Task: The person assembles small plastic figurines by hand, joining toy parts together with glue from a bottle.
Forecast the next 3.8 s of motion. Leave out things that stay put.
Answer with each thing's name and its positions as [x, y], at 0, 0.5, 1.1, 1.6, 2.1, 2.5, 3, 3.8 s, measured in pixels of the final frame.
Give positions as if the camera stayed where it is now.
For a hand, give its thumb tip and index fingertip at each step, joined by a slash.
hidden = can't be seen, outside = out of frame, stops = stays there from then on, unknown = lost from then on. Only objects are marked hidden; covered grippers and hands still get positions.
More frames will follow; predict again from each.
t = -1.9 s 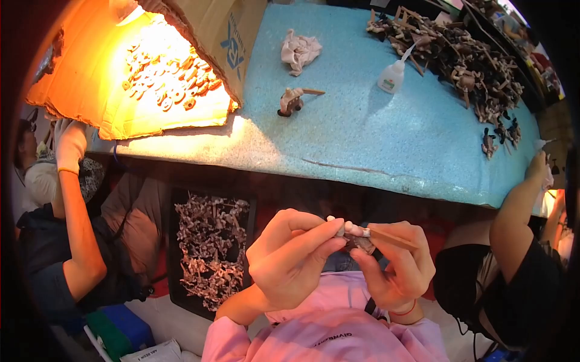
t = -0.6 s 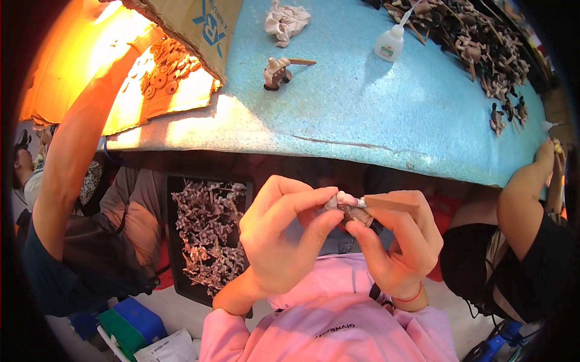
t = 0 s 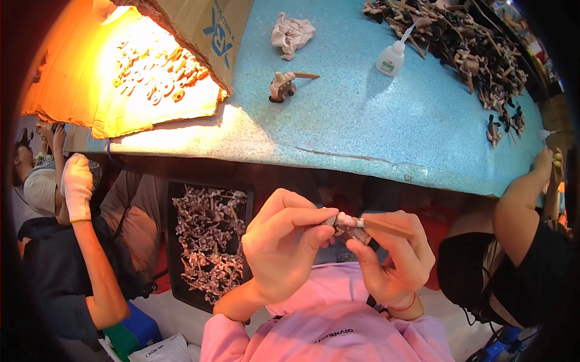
brown figurine with sword: [349, 228] [352, 235] [349, 233] [354, 237] [351, 240] [356, 242] [343, 221] [341, 223]
left hand: [334, 229]/[332, 213] [336, 244]/[336, 224] [335, 243]/[329, 216] [331, 248]/[341, 230] [344, 258]/[324, 213] [347, 267]/[359, 222] [353, 253]/[340, 194] [350, 251]/[314, 180]
right hand: [347, 241]/[366, 226] [344, 249]/[368, 234] [347, 247]/[369, 230] [349, 249]/[371, 232] [344, 253]/[365, 230] [347, 248]/[365, 230] [358, 226]/[376, 161] [341, 250]/[359, 186]

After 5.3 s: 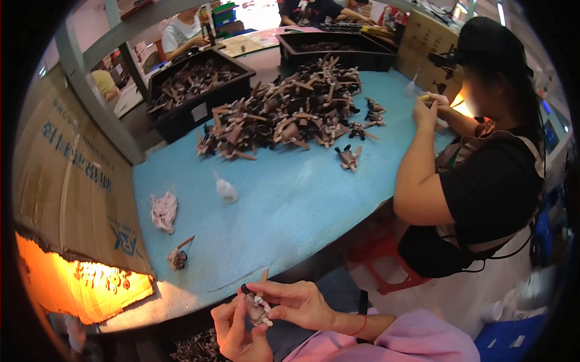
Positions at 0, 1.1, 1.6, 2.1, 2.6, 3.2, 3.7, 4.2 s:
brown figurine with sword: [256, 308] [267, 313] [272, 299] [267, 305] [262, 302] [263, 301] [264, 300] [269, 295]
left hand: [263, 317]/[244, 301] [283, 324]/[249, 307] [283, 314]/[258, 294] [273, 320]/[255, 298] [264, 313]/[245, 294] [272, 315]/[235, 292] [275, 314]/[235, 290] [277, 308]/[240, 285]
right hand: [266, 317]/[250, 284] [276, 314]/[258, 289] [281, 301]/[261, 273] [277, 307]/[260, 279] [277, 308]/[260, 278] [280, 309]/[264, 275] [281, 309]/[260, 277] [284, 301]/[266, 273]

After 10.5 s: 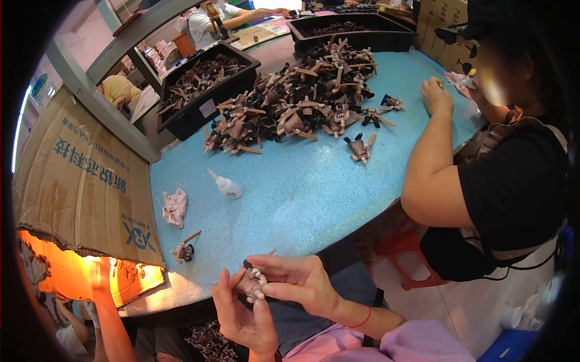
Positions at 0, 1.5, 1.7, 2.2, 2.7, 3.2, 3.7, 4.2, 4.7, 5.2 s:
brown figurine with sword: [251, 283] [242, 277] [247, 278] [250, 279] [246, 286] [250, 249] [179, 77] hidden hidden hidden
left hand: [257, 299]/[220, 271] [221, 282]/[240, 266] [224, 283]/[248, 265] [224, 280]/[258, 266] [217, 293]/[249, 280] [223, 288]/[230, 257] [257, 311]/[260, 294] [255, 310]/[260, 293] [263, 317]/[267, 300] [199, 291]/[173, 277]
right hand: [268, 291]/[249, 260] [262, 291]/[252, 264] [260, 295]/[253, 266] [259, 295]/[257, 271] [262, 297]/[251, 272] [260, 260]/[250, 243] [175, 73]/[183, 76] [178, 54]/[193, 51] [163, 95]/[169, 96] [205, 243]/[192, 235]

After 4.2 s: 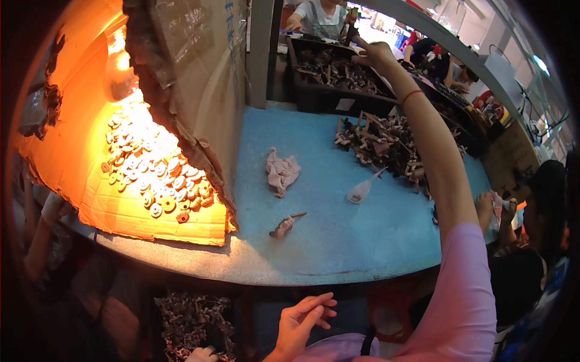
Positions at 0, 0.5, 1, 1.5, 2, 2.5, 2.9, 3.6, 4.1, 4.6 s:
brown figurine with sword: [284, 227] [284, 227] [284, 221] [254, 282] [197, 325] [201, 330] [211, 328] [300, 310] [307, 306] [303, 305]
small ring-shaped collar piece: hidden hidden hidden hidden hidden [185, 204] [179, 229] [320, 312] [323, 308] [317, 306]
left hand: [320, 310]/[328, 295] [330, 319]/[338, 303] [276, 274]/[263, 250] [256, 288]/[248, 273] [199, 333]/[191, 321] [203, 339]/[200, 327] [215, 336]/[208, 324] [292, 310]/[292, 309] [296, 307]/[301, 304] [291, 303]/[296, 303]
right hand: [353, 40]/[359, 47] [366, 74]/[362, 78] [294, 226]/[287, 210] [272, 287]/[263, 272] [192, 172]/[196, 172] [185, 200]/[182, 196] [183, 232]/[181, 230] [324, 314]/[320, 301] [331, 306]/[326, 300] [324, 305]/[321, 299]

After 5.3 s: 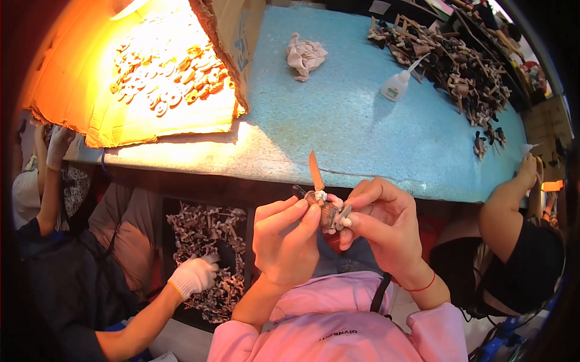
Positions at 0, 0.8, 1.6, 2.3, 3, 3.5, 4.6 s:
brown figurine with sword: [324, 212] [332, 210] [343, 219] [361, 232] [357, 229] [336, 213] [366, 221]
small ring-shaped collar piece: [343, 217] [348, 218] [352, 232] [367, 243] [362, 241] [318, 215] [349, 219]
left hand: [314, 214]/[318, 209] [316, 229]/[324, 203] [341, 235]/[339, 206] [350, 248]/[361, 214] [337, 246]/[357, 197] [317, 217]/[334, 172] [344, 232]/[341, 213]
right hand: [350, 217]/[350, 208] [354, 221]/[355, 209] [366, 234]/[365, 213] [374, 241]/[371, 184] [370, 238]/[371, 160] [376, 209]/[382, 176] [369, 235]/[387, 211]

